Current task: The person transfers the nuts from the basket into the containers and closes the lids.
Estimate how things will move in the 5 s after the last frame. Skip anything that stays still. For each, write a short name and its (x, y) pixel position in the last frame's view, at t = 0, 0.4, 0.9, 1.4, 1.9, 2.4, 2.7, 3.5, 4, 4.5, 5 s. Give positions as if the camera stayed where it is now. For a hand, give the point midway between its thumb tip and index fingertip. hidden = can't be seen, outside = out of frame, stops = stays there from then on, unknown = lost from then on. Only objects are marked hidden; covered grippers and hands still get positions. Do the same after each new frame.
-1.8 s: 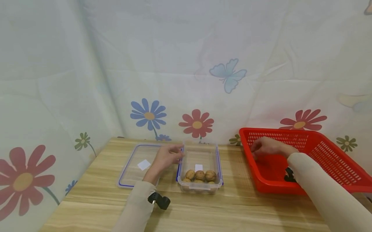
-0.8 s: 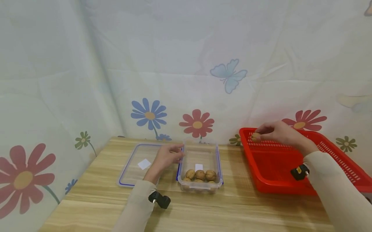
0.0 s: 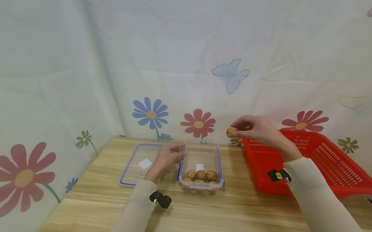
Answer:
walnut: (232, 132) (216, 138) (205, 148) (197, 157) (193, 162) (190, 165) stops
left hand: (181, 148) (181, 149) (181, 148) (181, 149) (181, 149) (181, 149) (181, 149) (169, 139) (144, 135) (138, 139) (134, 147)
right hand: (228, 131) (212, 137) (201, 147) (193, 155) (189, 161) (186, 162) (185, 162) (180, 146) (163, 144) (156, 148) (157, 157)

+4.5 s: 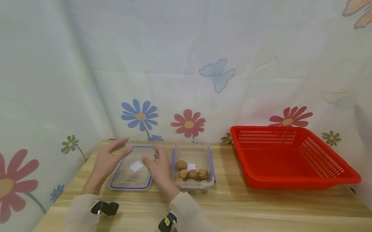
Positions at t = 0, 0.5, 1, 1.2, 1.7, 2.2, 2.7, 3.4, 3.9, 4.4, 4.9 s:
clear plastic lid with blue seal: (134, 168) (134, 168) (135, 167) (133, 169) (127, 169) (124, 161) (134, 154) (149, 150) (168, 148) (184, 147) (190, 147)
left hand: (127, 142) (124, 150) (120, 157) (118, 161) (112, 159) (108, 152) (116, 144) (129, 140) (146, 138) (162, 137) (167, 138)
right hand: (146, 149) (148, 159) (149, 161) (149, 162) (145, 164) (144, 156) (154, 148) (169, 142) (185, 142) (200, 142) (207, 139)

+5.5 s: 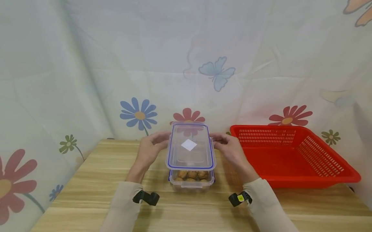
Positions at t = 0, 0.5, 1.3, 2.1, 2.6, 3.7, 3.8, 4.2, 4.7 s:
clear plastic lid with blue seal: (191, 146) (193, 139) (192, 132) (193, 143) (193, 149) (192, 156) (192, 156) (192, 158) (192, 159)
left hand: (167, 137) (167, 136) (168, 135) (171, 134) (172, 140) (173, 148) stops
right hand: (208, 139) (206, 139) (207, 135) (208, 133) (207, 139) (204, 146) (204, 146) stops

